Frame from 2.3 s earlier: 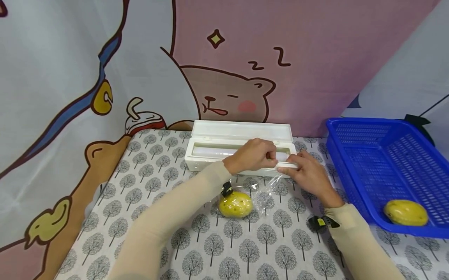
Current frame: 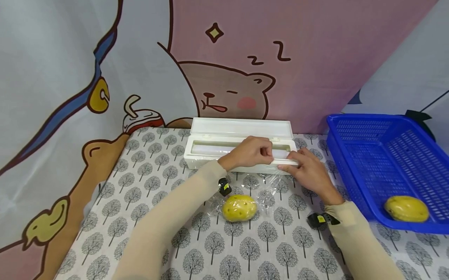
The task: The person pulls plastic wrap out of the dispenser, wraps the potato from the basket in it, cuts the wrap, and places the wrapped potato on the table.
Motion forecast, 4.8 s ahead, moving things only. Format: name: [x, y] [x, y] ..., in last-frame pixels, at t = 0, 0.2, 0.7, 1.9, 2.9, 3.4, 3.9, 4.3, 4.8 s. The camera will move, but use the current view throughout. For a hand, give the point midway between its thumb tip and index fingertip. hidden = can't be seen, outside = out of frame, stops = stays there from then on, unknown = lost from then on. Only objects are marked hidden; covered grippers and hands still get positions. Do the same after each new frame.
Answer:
left hand: [276, 159] [271, 159] [257, 160] [208, 156] [197, 154] [191, 155] [207, 168] [209, 165] [210, 165]
right hand: [288, 166] [288, 166] [289, 165] [288, 165] [288, 165] [288, 164] [290, 160] [296, 163] [289, 172]

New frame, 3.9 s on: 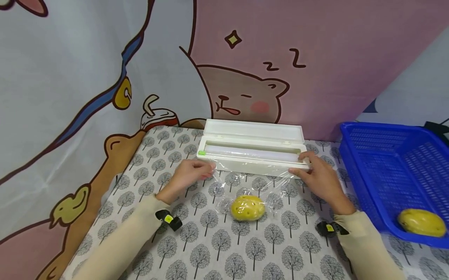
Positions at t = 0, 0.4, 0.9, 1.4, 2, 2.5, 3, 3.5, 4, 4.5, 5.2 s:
sheet of clear plastic wrap: [250, 189] [251, 189] [251, 190] [250, 190] [250, 192] [250, 197] [250, 205] [250, 209] [250, 208] [253, 208] [249, 207]
left hand: [218, 167] [220, 165] [221, 165] [219, 166] [216, 169] [211, 181] [210, 202] [212, 213] [215, 216] [232, 203] [255, 207]
right hand: [301, 165] [307, 168] [299, 176] [299, 176] [301, 180] [305, 190] [307, 207] [300, 216] [295, 213] [303, 199] [255, 204]

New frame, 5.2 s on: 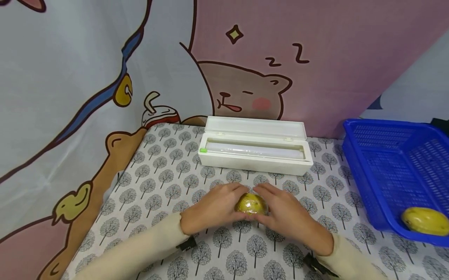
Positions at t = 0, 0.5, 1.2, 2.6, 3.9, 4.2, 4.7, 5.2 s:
left hand: [256, 205] [254, 208] [251, 211] [250, 222] [248, 217] [250, 216] [248, 216] [249, 224]
right hand: [256, 202] [256, 204] [257, 205] [254, 214] [254, 208] [252, 209] [254, 205] [250, 207]

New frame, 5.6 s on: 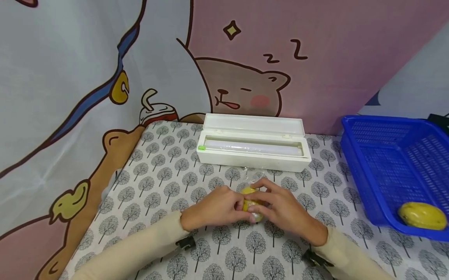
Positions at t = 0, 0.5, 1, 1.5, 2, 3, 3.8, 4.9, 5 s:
left hand: [251, 219] [249, 210] [252, 201] [254, 197] [255, 199] [256, 196] [257, 200] [259, 208] [258, 208]
right hand: [252, 204] [258, 199] [259, 200] [265, 198] [259, 199] [258, 197] [259, 199] [257, 202] [256, 202]

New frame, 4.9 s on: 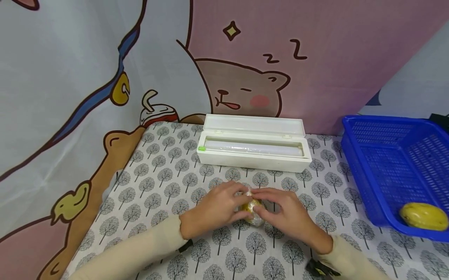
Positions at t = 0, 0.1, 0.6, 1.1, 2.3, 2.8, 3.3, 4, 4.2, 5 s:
yellow potato: [253, 210] [253, 211] [254, 211] [252, 211] [254, 211] [254, 211] [222, 195] [184, 174] [178, 171] [175, 168]
sheet of clear plastic wrap: [253, 208] [253, 209] [255, 211] [252, 210] [252, 210] [252, 210] [221, 194] [182, 174] [177, 171] [173, 168]
left hand: [259, 208] [259, 209] [254, 210] [251, 212] [254, 210] [261, 211] [231, 195] [190, 173] [184, 170] [180, 167]
right hand: [257, 203] [256, 203] [257, 203] [260, 209] [262, 204] [263, 202] [272, 197] [283, 199] [288, 198] [308, 198]

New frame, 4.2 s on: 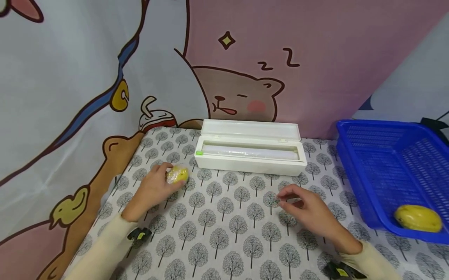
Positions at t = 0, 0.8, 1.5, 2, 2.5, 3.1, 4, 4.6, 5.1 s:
left hand: [182, 174] [178, 171] [179, 170] [184, 164] [210, 151] [222, 150] [225, 154] [224, 150] [233, 152]
right hand: [284, 201] [303, 200] [372, 185] [422, 176] [399, 165] [371, 154] [342, 145] [315, 145] [292, 153]

